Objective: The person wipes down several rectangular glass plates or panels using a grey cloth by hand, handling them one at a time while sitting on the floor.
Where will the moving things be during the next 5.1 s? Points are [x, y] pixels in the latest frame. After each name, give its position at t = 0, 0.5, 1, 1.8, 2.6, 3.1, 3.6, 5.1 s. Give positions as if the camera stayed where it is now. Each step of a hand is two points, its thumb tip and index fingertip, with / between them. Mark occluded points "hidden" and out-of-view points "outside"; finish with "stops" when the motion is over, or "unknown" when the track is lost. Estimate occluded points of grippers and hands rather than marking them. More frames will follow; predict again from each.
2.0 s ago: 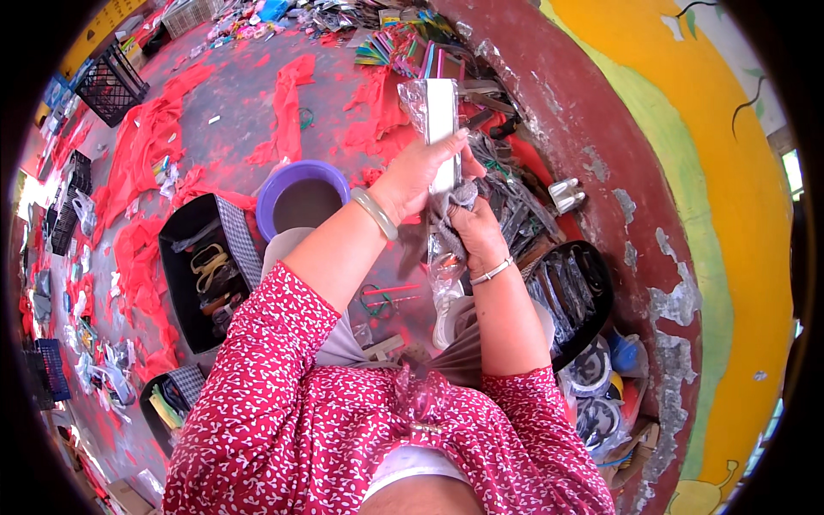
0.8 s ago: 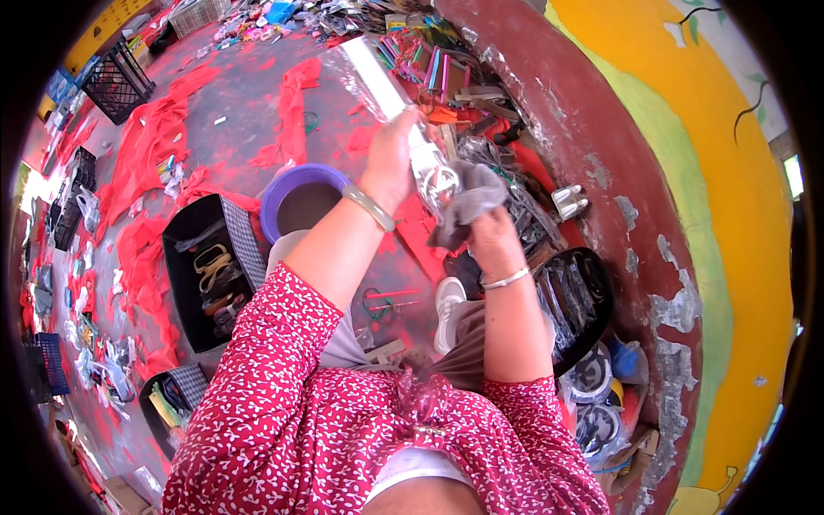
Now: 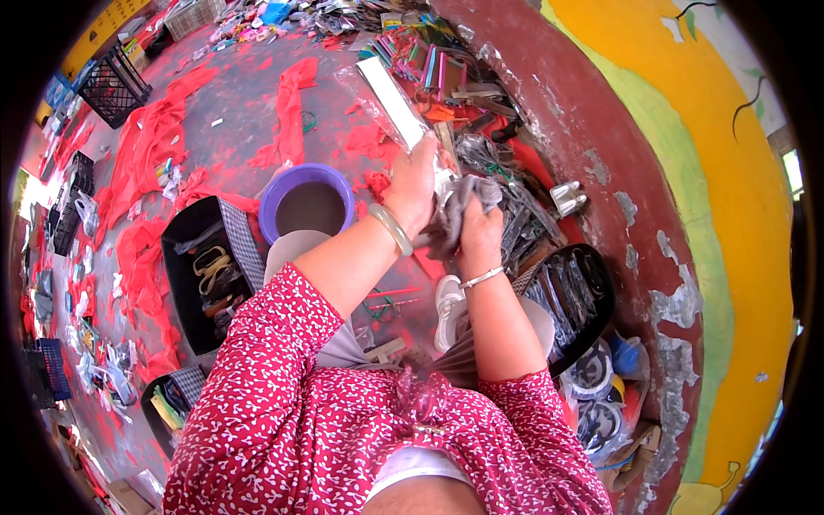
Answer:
long white panel in clear plastic wrap: [407, 129] [407, 132] [433, 122] [435, 141] [394, 119] [416, 126] [402, 128] [406, 111]
grey cloth: [458, 209] [460, 210] [462, 235] [467, 211] [465, 204] [460, 218] [465, 209] [481, 198]
left hand: [431, 133]/[440, 146] [434, 135]/[440, 148] [451, 124]/[449, 128] [455, 137]/[463, 139] [406, 104]/[416, 106] [445, 130]/[446, 115] [425, 120]/[426, 113] [425, 109]/[429, 98]
right hand: [463, 192]/[459, 184] [473, 187]/[464, 183] [478, 186]/[460, 185] [477, 184]/[473, 175] [486, 195]/[467, 183] [466, 188]/[465, 173] [465, 191]/[461, 185] [504, 183]/[491, 173]

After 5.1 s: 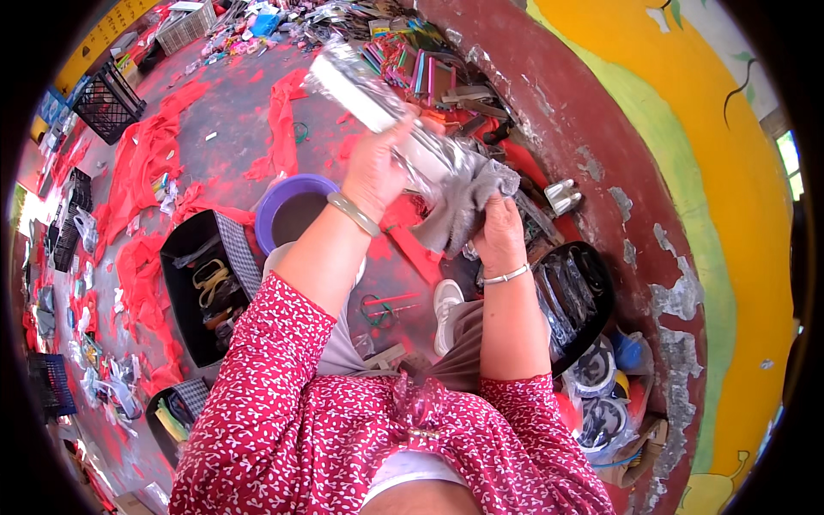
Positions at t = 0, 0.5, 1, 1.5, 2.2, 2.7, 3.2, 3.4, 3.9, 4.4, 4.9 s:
long white panel in clear plastic wrap: [389, 118] [420, 146] [387, 137] [412, 141] [380, 126] [407, 116] [452, 120] [450, 122] [493, 206] [509, 227] [477, 176]
grey cloth: [469, 201] [488, 199] [509, 210] [470, 204] [489, 211] [464, 174] [473, 178] [463, 180] [535, 178] [557, 202] [548, 203]
left hand: [407, 115]/[411, 104] [442, 144]/[448, 137] [408, 123]/[420, 121] [425, 134]/[435, 127] [408, 119]/[413, 108] [410, 121]/[455, 123] [446, 140]/[473, 142] [433, 130]/[472, 135] [498, 257]/[512, 221] [484, 261]/[502, 228] [472, 190]/[478, 172]
right hand: [491, 184]/[478, 175] [503, 173]/[500, 167] [545, 183]/[534, 173] [478, 184]/[480, 170] [512, 182]/[510, 175] [443, 204]/[447, 174] [442, 204]/[453, 182] [435, 203]/[444, 179] [509, 185]/[521, 168] [580, 180]/[571, 174] [577, 182]/[551, 163]

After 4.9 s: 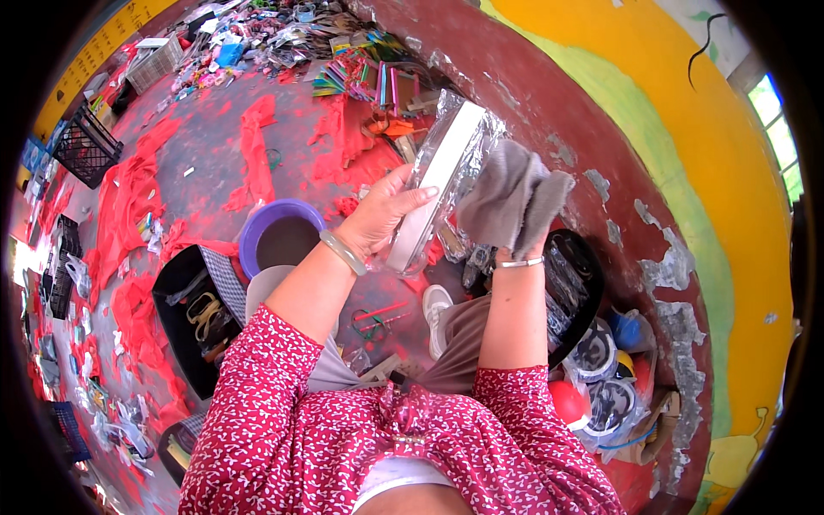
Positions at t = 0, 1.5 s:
long white panel in clear plastic wrap: [438, 180] [412, 196]
left hand: [433, 195]/[438, 177] [389, 146]/[399, 143]
right hand: [537, 171]/[511, 156] [512, 170]/[499, 169]

